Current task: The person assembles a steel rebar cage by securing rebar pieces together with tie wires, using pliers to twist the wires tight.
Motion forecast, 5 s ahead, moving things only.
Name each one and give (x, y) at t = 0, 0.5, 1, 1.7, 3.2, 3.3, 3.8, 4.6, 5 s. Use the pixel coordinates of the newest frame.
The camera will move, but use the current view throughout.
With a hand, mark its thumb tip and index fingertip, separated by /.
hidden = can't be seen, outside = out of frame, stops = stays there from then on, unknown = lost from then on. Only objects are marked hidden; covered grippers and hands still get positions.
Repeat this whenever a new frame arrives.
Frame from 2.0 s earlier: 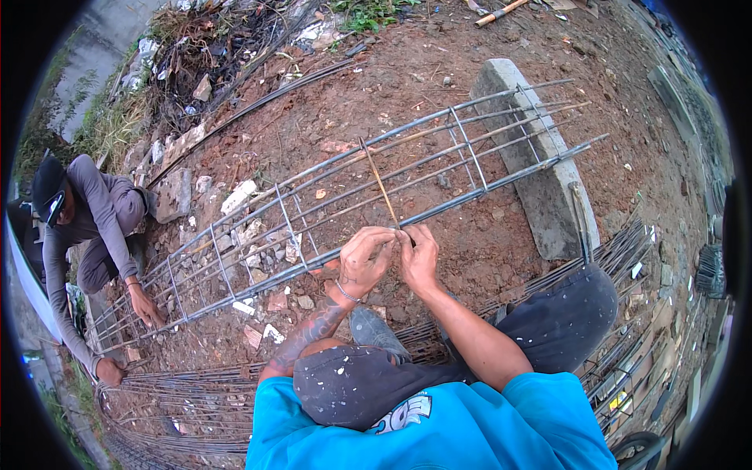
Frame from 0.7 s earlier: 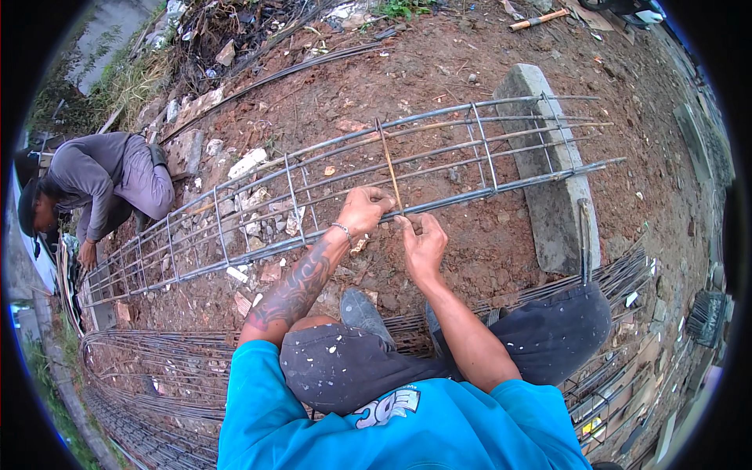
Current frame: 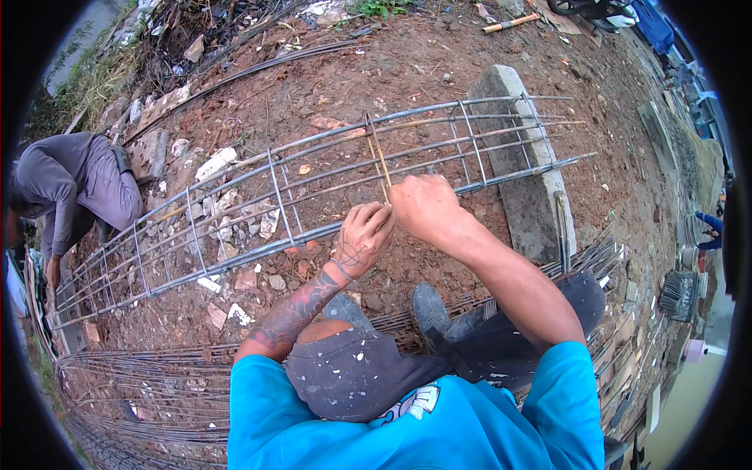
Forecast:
long steel pliers: (562, 227) (562, 227) (562, 227) (562, 227) (603, 172) (543, 187) (459, 262) (459, 264) (454, 260)
coil of thin tie wire: hidden hidden (392, 185) (393, 247) (396, 255) (395, 257) (414, 252) (414, 256) (408, 251)
left hand: (388, 232)/(395, 216) (401, 212)/(393, 201) (399, 198)/(388, 208) (389, 242)/(389, 230) (385, 239)/(391, 248) (385, 241)/(394, 246) (393, 244)/(401, 244) (385, 241)/(393, 241) (399, 239)/(401, 229)
right hand: (405, 204)/(407, 205) (377, 202)/(372, 189) (416, 217)/(404, 235) (410, 210)/(410, 216) (604, 208)/(598, 194) (553, 228)/(545, 218) (463, 296)/(458, 297) (467, 295)/(458, 288) (457, 290)/(452, 286)

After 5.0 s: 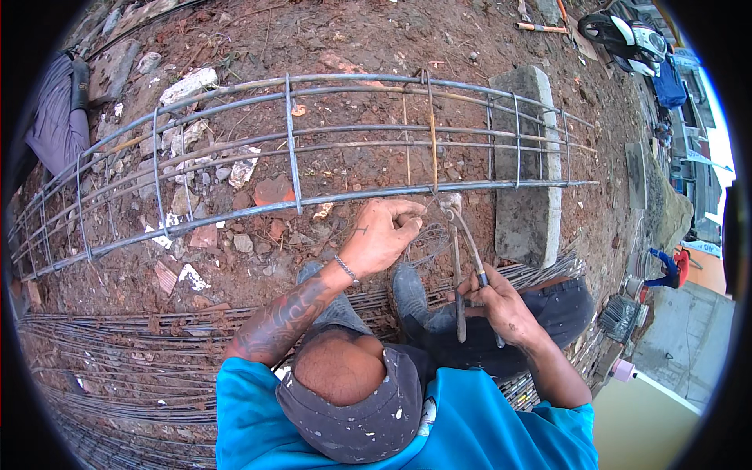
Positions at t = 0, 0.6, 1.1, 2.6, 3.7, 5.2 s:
long steel pliers: (466, 256) (457, 255) (458, 246) (471, 215) (440, 246) (466, 242)
coil of thin tie wire: (425, 240) (420, 234) hidden (490, 187) (424, 257) (464, 219)
left hand: (419, 224)/(419, 211) (420, 223)/(421, 212) (435, 254)/(442, 223) (510, 227)/(506, 221) (393, 288)/(415, 278) (488, 272)/(485, 262)
right hand: (476, 293)/(469, 287) (465, 293)/(460, 292) (467, 292)/(475, 283) (528, 237)/(534, 233) (426, 291)/(439, 305) (494, 296)/(503, 286)

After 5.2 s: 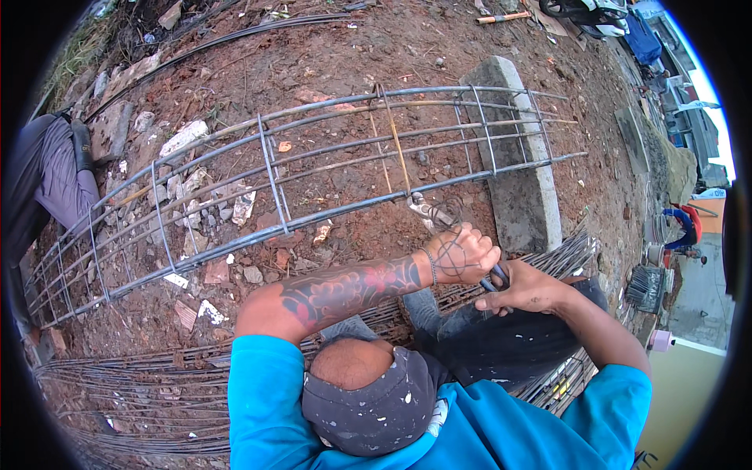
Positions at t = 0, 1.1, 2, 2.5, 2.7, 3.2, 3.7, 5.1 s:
long steel pliers: (456, 237) (543, 197) (548, 208) stops
coil of thin tie wire: (449, 215) hidden (502, 157) (550, 188) (565, 134) (547, 122) (534, 129) (507, 89)
left hand: (483, 262)/(478, 252) (501, 207)/(467, 140) (520, 125)/(511, 154) (559, 177)/(536, 194) (564, 90)/(544, 105) (557, 106)/(539, 86) (545, 142)/(526, 144) (538, 108)/(517, 94)
right hand: (491, 283)/(499, 272) (564, 261)/(548, 282) (549, 235)/(559, 232) (577, 169)/(562, 156) (608, 132)/(596, 126) (608, 128)/(604, 125) (615, 124)/(612, 121) (541, 122)/(529, 120)

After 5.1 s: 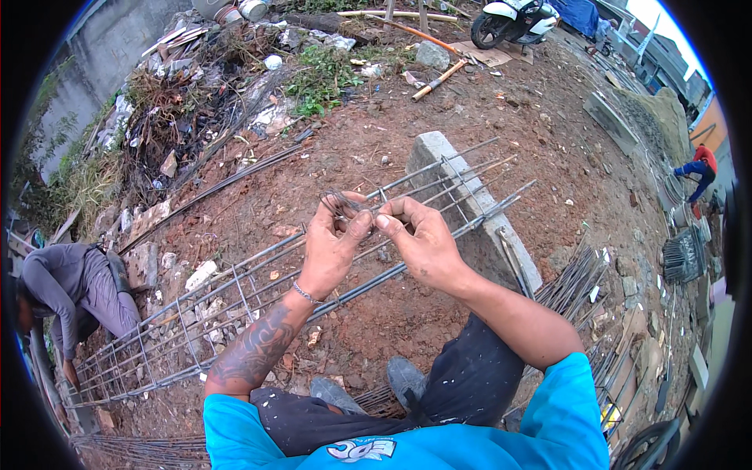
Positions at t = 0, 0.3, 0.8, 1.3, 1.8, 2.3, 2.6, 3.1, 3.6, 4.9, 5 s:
coil of thin tie wire: (343, 209) (346, 208) (359, 222) (388, 310) (429, 318) (473, 325) (428, 302) (411, 298) hidden hidden hidden
left hand: (367, 212)/(361, 204) (365, 201)/(358, 207) (368, 215)/(372, 220) (371, 322)/(362, 332) (325, 305)/(341, 331) (333, 292)/(339, 287) (329, 242)/(327, 239) (334, 231)/(329, 227) (321, 251)/(319, 245) (317, 261)/(317, 263) (316, 265)/(317, 267)
right hand: (382, 218)/(382, 218) (391, 213)/(390, 211) (420, 190)/(412, 197) (419, 298)/(421, 289) (392, 255)/(372, 237) (405, 284)/(405, 280) (375, 271)/(377, 270) (360, 272)/(359, 271) (331, 268)/(342, 276) (344, 271)/(342, 270) (343, 273)/(346, 273)

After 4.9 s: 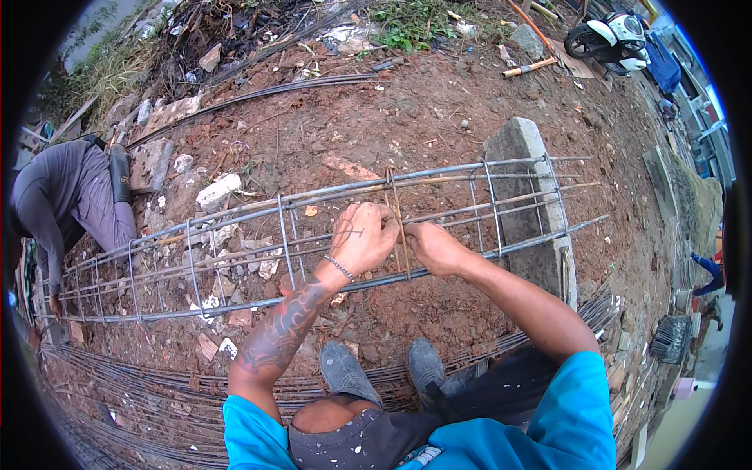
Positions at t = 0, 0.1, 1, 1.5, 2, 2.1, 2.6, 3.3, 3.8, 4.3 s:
coil of thin tie wire: hidden hidden hidden hidden hidden hidden (403, 133) (398, 142) (349, 204) (297, 276)
left hand: (392, 223)/(387, 224) (391, 228)/(387, 229) (392, 219)/(392, 239) (391, 217)/(389, 216) (390, 235)/(399, 223) (391, 243)/(401, 228) (391, 209)/(379, 195) (399, 201)/(393, 209) (403, 234)/(406, 217) (360, 257)/(357, 241)
right hand: (411, 240)/(404, 236) (409, 241)/(408, 241) (396, 233)/(411, 245) (397, 232)/(411, 243) (424, 223)/(427, 222) (424, 212)/(425, 211) (378, 199)/(383, 190) (412, 225)/(411, 219) (401, 212)/(399, 208) (579, 275)/(589, 274)

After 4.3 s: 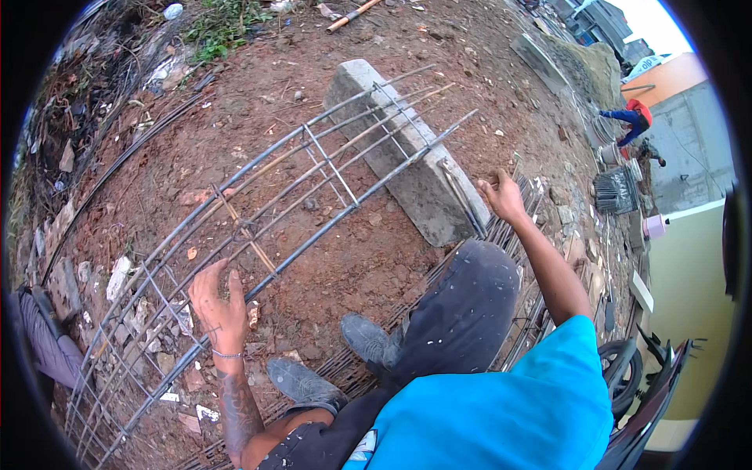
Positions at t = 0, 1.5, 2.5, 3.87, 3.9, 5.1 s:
long steel pliers: (463, 199) (315, 181) (300, 150) (288, 160) (287, 163) (339, 172)
left hand: (237, 275)/(228, 261) (294, 245)/(288, 256) (303, 184)/(297, 185) (294, 156)/(275, 156) (292, 155)/(273, 152) (325, 182)/(309, 181)
right hand: (481, 184)/(493, 178) (315, 179)/(326, 162) (261, 142)/(262, 131) (281, 141)/(301, 129) (284, 143)/(302, 131) (348, 167)/(357, 147)

